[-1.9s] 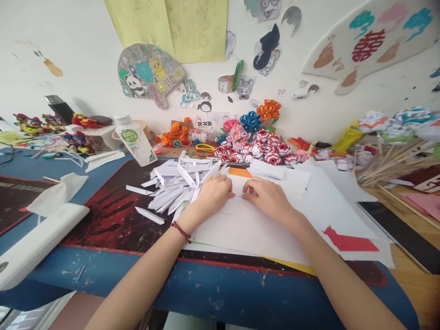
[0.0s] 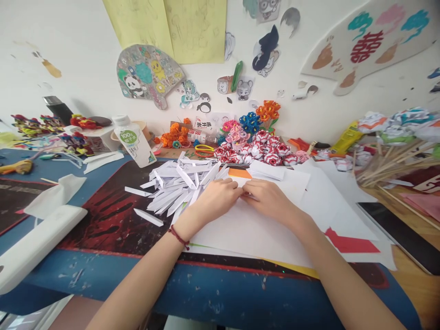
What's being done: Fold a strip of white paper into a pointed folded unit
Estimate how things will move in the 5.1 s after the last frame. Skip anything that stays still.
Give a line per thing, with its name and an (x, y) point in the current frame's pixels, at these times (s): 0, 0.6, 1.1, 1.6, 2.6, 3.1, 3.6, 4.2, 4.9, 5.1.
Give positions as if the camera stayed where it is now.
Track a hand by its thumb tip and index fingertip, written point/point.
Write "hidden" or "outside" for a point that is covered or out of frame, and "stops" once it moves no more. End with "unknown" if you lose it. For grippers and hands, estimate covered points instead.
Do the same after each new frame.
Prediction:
white paper strip: (241, 191) (244, 185) (246, 183) (243, 181) (234, 188) (236, 189) (242, 181) (247, 177) (246, 176) (244, 182)
left hand: (237, 196)/(235, 198) (239, 188)/(238, 194) (236, 185)/(234, 193) (231, 179)/(228, 185) (230, 195)/(224, 191) (229, 189)/(225, 185) (234, 176)/(232, 179) (238, 186)/(247, 175) (245, 188)/(251, 178) (243, 179)/(244, 175)
right hand: (244, 195)/(247, 200) (251, 186)/(253, 190) (260, 180)/(257, 186) (261, 176)/(252, 177) (237, 195)/(242, 187) (241, 184)/(244, 185) (246, 177)/(245, 186) (248, 178)/(241, 182) (250, 174)/(242, 183) (250, 173)/(246, 186)

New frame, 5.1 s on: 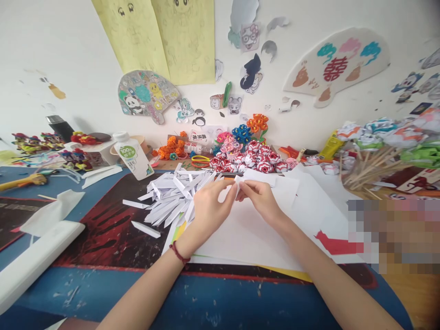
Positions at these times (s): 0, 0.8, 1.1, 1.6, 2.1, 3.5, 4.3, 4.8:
white paper strip: (236, 191) (231, 199) (231, 200) (232, 201) (233, 203) (233, 215) (233, 211) (240, 199)
left hand: (234, 188)/(236, 184) (234, 185)/(233, 189) (233, 185)/(232, 190) (233, 186)/(232, 189) (235, 187)/(232, 190) (235, 188)/(234, 192) (236, 188)/(235, 197) (240, 192)/(237, 201)
right hand: (241, 182)/(238, 194) (239, 186)/(240, 199) (239, 186)/(240, 200) (239, 186)/(240, 199) (239, 186)/(242, 201) (237, 192)/(240, 203) (239, 188)/(244, 202) (248, 180)/(252, 193)

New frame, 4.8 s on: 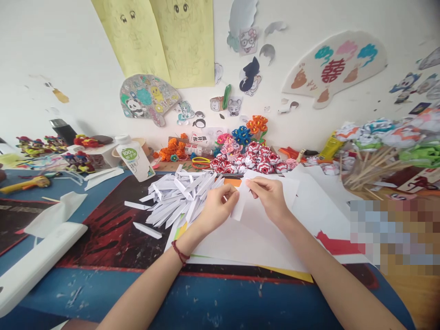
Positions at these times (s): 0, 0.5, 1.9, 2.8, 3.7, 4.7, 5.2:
white paper strip: (240, 200) (248, 192) (242, 188) (237, 198) (240, 192) (243, 196) (244, 194)
left hand: (240, 193)/(237, 202) (242, 195)/(240, 206) (233, 183)/(232, 189) (225, 186)/(226, 184) (228, 180)/(227, 186) (234, 184)/(230, 186) (232, 182)/(231, 189)
right hand: (247, 181)/(252, 194) (258, 175)/(264, 189) (241, 189)/(237, 186) (233, 198)/(228, 190) (239, 192)/(231, 186) (239, 192)/(244, 201) (240, 191)/(233, 189)

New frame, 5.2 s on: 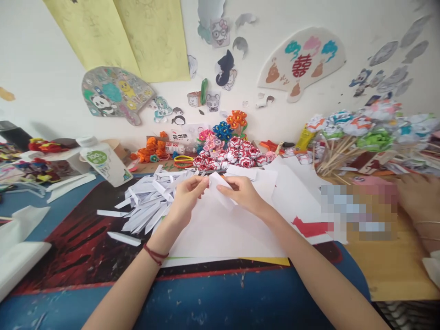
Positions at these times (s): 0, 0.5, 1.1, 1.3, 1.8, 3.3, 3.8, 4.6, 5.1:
white paper strip: (223, 191) (222, 193) (223, 196) (224, 196) (225, 196) (228, 202) (229, 205) (231, 199) (229, 204)
left hand: (210, 179)/(210, 187) (212, 181)/(210, 185) (213, 183)/(209, 188) (213, 184)/(209, 189) (212, 184)/(210, 189) (214, 188)/(214, 192) (214, 188)/(215, 193) (215, 192)/(216, 198) (212, 184)/(216, 190)
right hand: (219, 187)/(213, 186) (216, 188)/(218, 194) (216, 189)/(222, 198) (216, 189)/(222, 198) (216, 189)/(222, 197) (215, 190)/(220, 197) (215, 192)/(220, 198) (220, 185)/(228, 190) (217, 191)/(217, 196)

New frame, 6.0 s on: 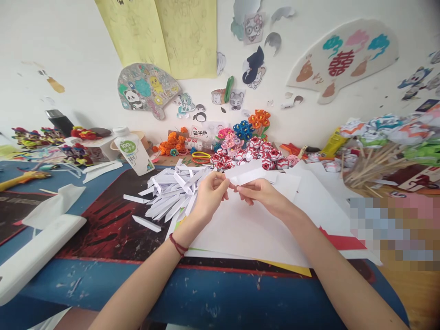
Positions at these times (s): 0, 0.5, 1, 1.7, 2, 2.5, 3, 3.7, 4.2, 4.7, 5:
white paper strip: (244, 173) (234, 171) (236, 171) (241, 172) (237, 170) (239, 169) (237, 171) (247, 172) stops
left hand: (231, 179)/(227, 181) (239, 191)/(241, 189) (239, 188)/(240, 190) (234, 189)/(235, 176) (234, 189)/(240, 188) (235, 191)/(240, 190) (236, 194)/(239, 195) (240, 188)/(239, 189) (240, 188)/(239, 189) (239, 185)/(239, 187) (237, 184)/(237, 185)
right hand: (238, 188)/(235, 193) (242, 182)/(243, 191) (244, 181)/(243, 187) (246, 180)/(249, 187) (244, 181)/(247, 188) (243, 182)/(245, 189) (240, 184)/(248, 192) (240, 188)/(239, 191) stops

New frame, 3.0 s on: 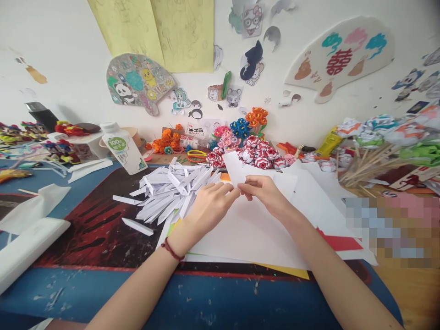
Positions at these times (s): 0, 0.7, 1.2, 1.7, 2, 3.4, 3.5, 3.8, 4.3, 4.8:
white paper strip: (234, 171) (245, 172) (244, 172) (247, 172) (246, 172) (240, 176) (240, 173) (241, 172) (241, 173) (244, 171)
left hand: (233, 195)/(236, 196) (237, 189)/(236, 190) (237, 189)/(236, 190) (236, 186)/(237, 188) (234, 185)/(235, 186) (232, 188)/(232, 191) (232, 185)/(232, 182) (233, 183)/(229, 185) (233, 185)/(227, 191) (236, 184)/(231, 193)
right hand: (238, 184)/(246, 193) (238, 189)/(236, 191) (238, 191)/(237, 193) (239, 191)/(237, 194) (239, 190)/(236, 191) (234, 192)/(235, 197) (235, 191)/(235, 194) (237, 188)/(235, 190) (235, 188)/(234, 191) (238, 186)/(238, 187)

